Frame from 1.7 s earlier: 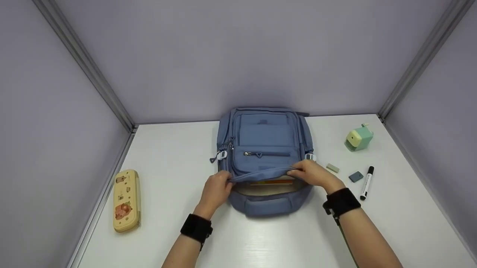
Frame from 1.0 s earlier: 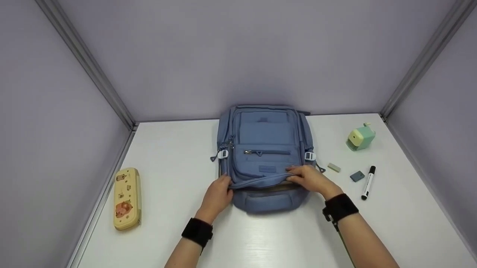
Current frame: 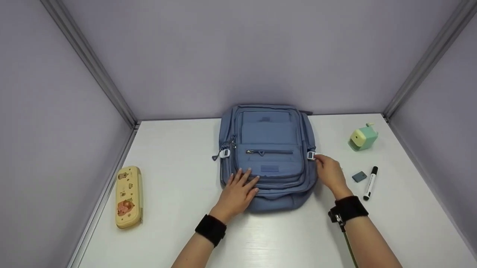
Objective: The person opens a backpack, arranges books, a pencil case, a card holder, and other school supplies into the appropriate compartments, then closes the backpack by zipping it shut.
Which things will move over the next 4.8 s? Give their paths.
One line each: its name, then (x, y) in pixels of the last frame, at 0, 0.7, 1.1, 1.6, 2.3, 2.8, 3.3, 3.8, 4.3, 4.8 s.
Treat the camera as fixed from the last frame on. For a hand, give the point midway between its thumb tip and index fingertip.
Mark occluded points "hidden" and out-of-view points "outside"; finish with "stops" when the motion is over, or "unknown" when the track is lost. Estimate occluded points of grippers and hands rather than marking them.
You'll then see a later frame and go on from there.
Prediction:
right hand: (314, 158) (323, 166) (324, 166) (323, 169) (328, 178) (326, 188) (320, 193) (309, 199) (295, 199) (276, 200)

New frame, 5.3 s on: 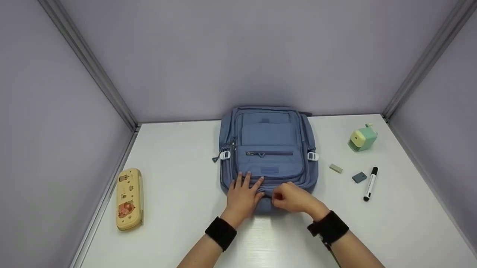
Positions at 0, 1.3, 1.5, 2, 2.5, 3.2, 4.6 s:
left hand: (264, 183) (271, 197) (270, 198) (268, 199) (258, 199) (240, 198) (216, 184)
right hand: (275, 201) (278, 188) stops

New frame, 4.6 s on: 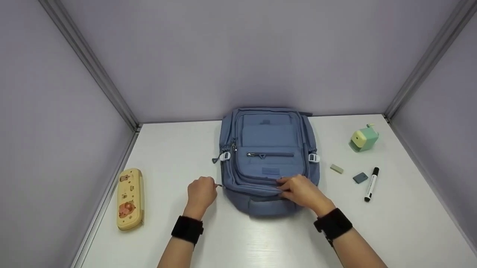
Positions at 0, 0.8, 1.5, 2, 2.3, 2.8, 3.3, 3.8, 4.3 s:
left hand: (216, 185) (215, 178) (213, 168) (214, 163) (214, 160) (215, 156) (213, 161) (235, 156) (255, 177)
right hand: (278, 190) (279, 193) (279, 195) (280, 195) (280, 195) (280, 196) (281, 196) (281, 188) (286, 178)

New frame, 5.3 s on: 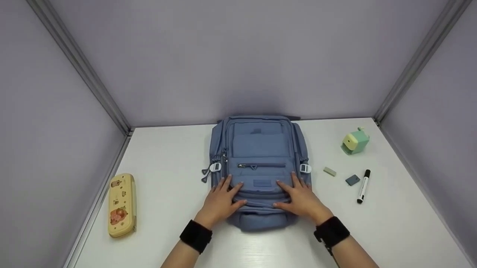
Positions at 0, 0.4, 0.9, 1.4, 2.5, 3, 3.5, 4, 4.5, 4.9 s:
left hand: (245, 190) (225, 169) (217, 157) (220, 156) (220, 169) (221, 180) (223, 191) (228, 202) (243, 208) (260, 204)

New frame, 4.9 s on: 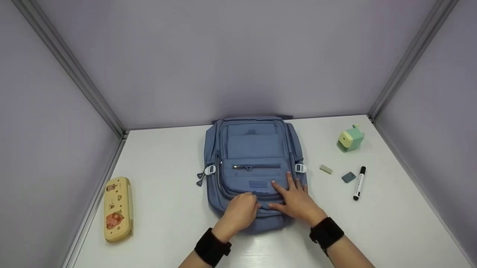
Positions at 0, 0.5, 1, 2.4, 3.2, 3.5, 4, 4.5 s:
left hand: (257, 204) (257, 199) (258, 198) (241, 196) stops
right hand: (271, 191) (261, 195) (255, 201) (267, 204) (287, 205) (293, 203) (304, 195) (304, 188)

